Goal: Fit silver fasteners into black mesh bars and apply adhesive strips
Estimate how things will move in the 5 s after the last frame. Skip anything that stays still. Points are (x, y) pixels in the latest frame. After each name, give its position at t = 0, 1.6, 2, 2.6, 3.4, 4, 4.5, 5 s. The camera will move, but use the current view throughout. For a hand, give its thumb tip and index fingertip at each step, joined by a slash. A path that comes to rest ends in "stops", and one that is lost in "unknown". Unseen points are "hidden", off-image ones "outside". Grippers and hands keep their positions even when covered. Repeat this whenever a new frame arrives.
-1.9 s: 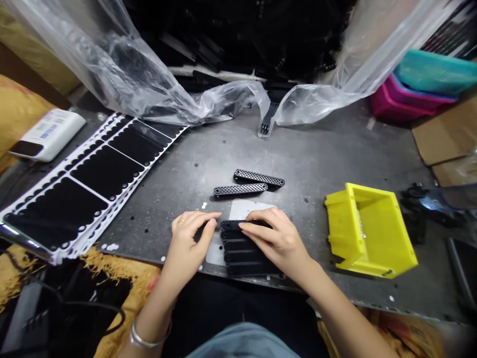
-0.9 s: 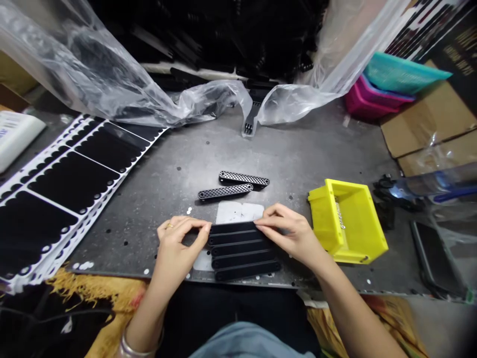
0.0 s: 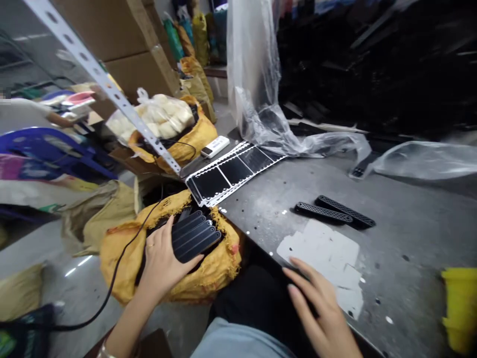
yellow woven sack of black parts: (171, 249) (173, 252) (165, 272) (164, 262) (161, 279) (198, 225) stops
black mesh bar: (323, 213) (323, 213) (323, 213) (323, 213) (323, 213) (323, 213) (305, 238) (318, 247)
black mesh bar: (346, 211) (346, 211) (346, 211) (346, 211) (346, 211) (324, 202) (314, 237) (325, 247)
left hand: (198, 249)/(171, 216) (116, 292)/(108, 264) (96, 325)/(87, 294) (116, 300)/(105, 278) (140, 256)/(148, 251) unknown
right hand: (297, 296)/(286, 273) (205, 235)/(207, 240) (205, 232)/(208, 236) (203, 182)/(207, 188) (191, 259)/(196, 262) (320, 186)/(315, 192) (328, 251)/(316, 227) (368, 272)/(345, 247)

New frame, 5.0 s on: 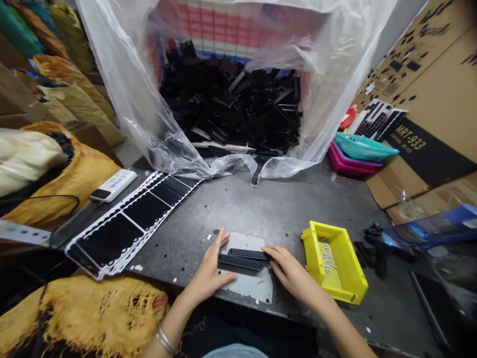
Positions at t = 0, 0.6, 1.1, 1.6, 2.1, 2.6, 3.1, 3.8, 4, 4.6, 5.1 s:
black mesh bar: (241, 263) (245, 263) (248, 264) (246, 268) (246, 268) (251, 267) (249, 263) (245, 266) (245, 266) (249, 263) (251, 265)
black mesh bar: (256, 174) (255, 173) (257, 227) (263, 240) (250, 280) (252, 276) (252, 275) (242, 286) (245, 272) stops
black mesh bar: hidden hidden (244, 204) (250, 225) (250, 225) (247, 240) (246, 249) (250, 249) stops
black mesh bar: hidden hidden (258, 190) (254, 213) (254, 213) (254, 213) (254, 213) (282, 284) (257, 300) (250, 283) (255, 285)
left hand: (232, 273)/(222, 231) (231, 271)/(242, 246) (234, 268)/(246, 252) (239, 271)/(244, 251) (239, 289)/(245, 283) (247, 279)/(250, 267) (248, 285)/(248, 271) (228, 300)/(244, 297) (230, 289)/(243, 287) (246, 286)/(239, 238) (248, 282)/(241, 238)
right hand: (272, 265)/(257, 251) (249, 155)/(253, 151) (246, 201)/(245, 191) (270, 250)/(269, 242) (263, 282)/(263, 280) (252, 242)/(253, 242) (252, 235)/(249, 239) (287, 292)/(287, 279) (280, 308)/(273, 298) (255, 266)/(266, 237) (314, 247)/(305, 239)

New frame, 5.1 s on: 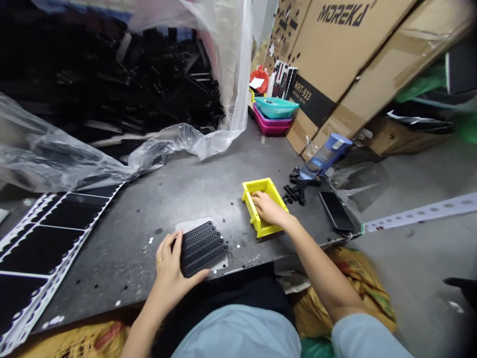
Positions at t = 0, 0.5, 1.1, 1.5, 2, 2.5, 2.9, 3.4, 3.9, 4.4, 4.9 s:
black mesh bar: (198, 232) (202, 229) (198, 231) (194, 232) (196, 231) (191, 233) (189, 236) (193, 233) (193, 233) stops
handful of silver fasteners: hidden hidden hidden (199, 240) (202, 244) (202, 244) (200, 251) (204, 244) stops
left hand: (204, 263)/(181, 230) (208, 264)/(191, 226) (209, 267)/(190, 231) (191, 250)/(196, 242) (192, 244)/(196, 245) (172, 250)/(178, 245) (170, 255)/(177, 244) (174, 256)/(178, 245) (173, 255)/(176, 246) (175, 245)/(176, 241) (167, 248)/(175, 241)
right hand: (255, 206)/(247, 202) (256, 211)/(251, 210) (203, 250)/(191, 250) (208, 245)/(202, 246) (209, 229)/(209, 230) (215, 232)/(209, 230) (195, 236)/(198, 238) (220, 237)/(214, 234) (206, 238)/(208, 236) (173, 264)/(174, 253) (175, 265)/(174, 252)

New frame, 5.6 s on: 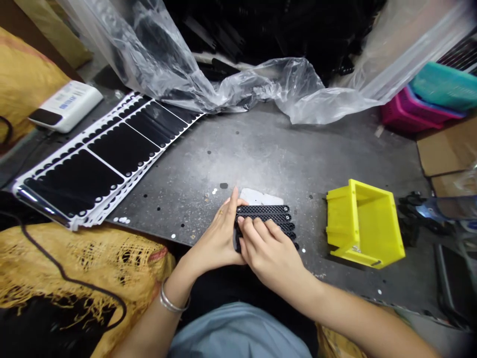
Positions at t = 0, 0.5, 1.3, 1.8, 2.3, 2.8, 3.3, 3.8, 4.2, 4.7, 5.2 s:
left hand: (249, 250)/(234, 189) (252, 255)/(230, 189) (248, 254)/(232, 189) (250, 253)/(234, 187) (256, 239)/(259, 213) (246, 229)/(250, 229) (259, 245)/(266, 239) (264, 245)/(270, 242) (239, 246)/(248, 240) (242, 249)/(248, 240) (241, 251)/(246, 238)
right hand: (239, 239)/(237, 225) (242, 216)/(238, 211) (243, 227)/(240, 226) unknown

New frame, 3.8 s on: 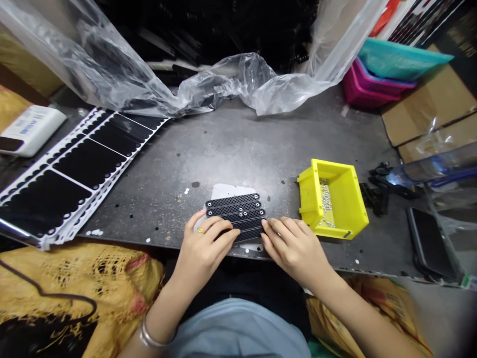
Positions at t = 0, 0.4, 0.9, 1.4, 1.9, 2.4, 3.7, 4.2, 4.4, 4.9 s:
sheet of black adhesive strips: (76, 167) (76, 167) (76, 167) (76, 167) (76, 167) (76, 167) (70, 172) (181, 254) (210, 268) (210, 281)
left hand: (233, 236)/(239, 233) (210, 241)/(217, 233) (215, 244)/(217, 233) (213, 245)/(216, 232) (214, 245)/(215, 237) (213, 246)/(215, 237) (73, 203)/(69, 189) (167, 350)/(182, 338) unknown
right hand: (264, 235)/(262, 223) (250, 216)/(249, 215) (273, 244)/(267, 233) (265, 245)/(264, 235) (246, 221)/(248, 221) (217, 259)/(217, 252) unknown

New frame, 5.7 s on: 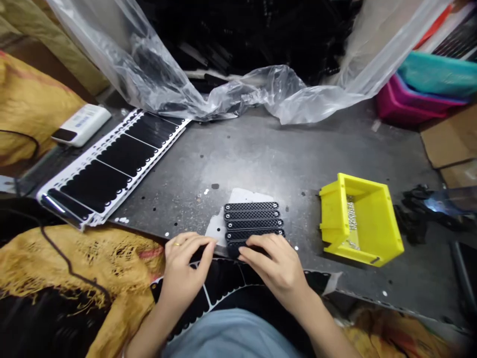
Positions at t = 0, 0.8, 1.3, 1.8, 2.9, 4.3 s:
sheet of black adhesive strips: (231, 281) (231, 281) (231, 281) (231, 296) (229, 283) (238, 294)
black adhesive strip: (240, 249) (253, 246) stops
black adhesive strip: hidden hidden hidden (299, 271) (236, 236) (252, 228)
left hand: (213, 246)/(218, 249) (227, 243)/(224, 252) (227, 245)/(226, 253) (296, 283)/(301, 285) (220, 232)/(225, 235) (228, 283)/(227, 261)
right hand: (249, 258)/(241, 252) (266, 252)/(262, 240) (306, 251)/(301, 238) (313, 287)/(309, 270) (237, 243)/(232, 240) (320, 315)/(307, 314)

